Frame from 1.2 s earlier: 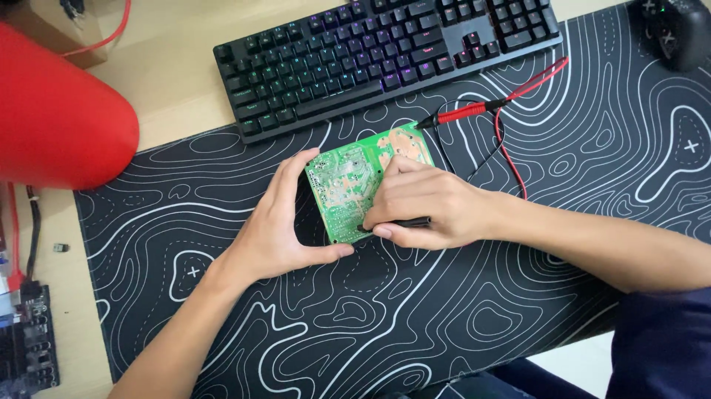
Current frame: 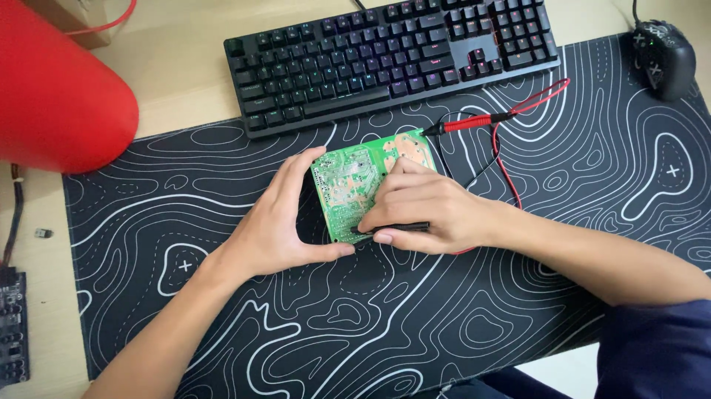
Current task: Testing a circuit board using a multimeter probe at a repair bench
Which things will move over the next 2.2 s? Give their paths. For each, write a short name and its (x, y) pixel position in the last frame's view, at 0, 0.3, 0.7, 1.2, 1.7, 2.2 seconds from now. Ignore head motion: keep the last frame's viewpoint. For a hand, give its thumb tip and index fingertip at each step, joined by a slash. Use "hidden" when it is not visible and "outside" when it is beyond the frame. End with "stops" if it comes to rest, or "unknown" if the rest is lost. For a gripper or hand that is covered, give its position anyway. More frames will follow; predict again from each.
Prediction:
black multimeter probe: (400, 227) (400, 228) (400, 226) (400, 223) (400, 212) (412, 208)
right hand: (376, 239)/(362, 232) (376, 238)/(362, 230) (378, 237)/(363, 230) (377, 231)/(365, 226) (379, 219)/(367, 216) (386, 217)/(376, 211)

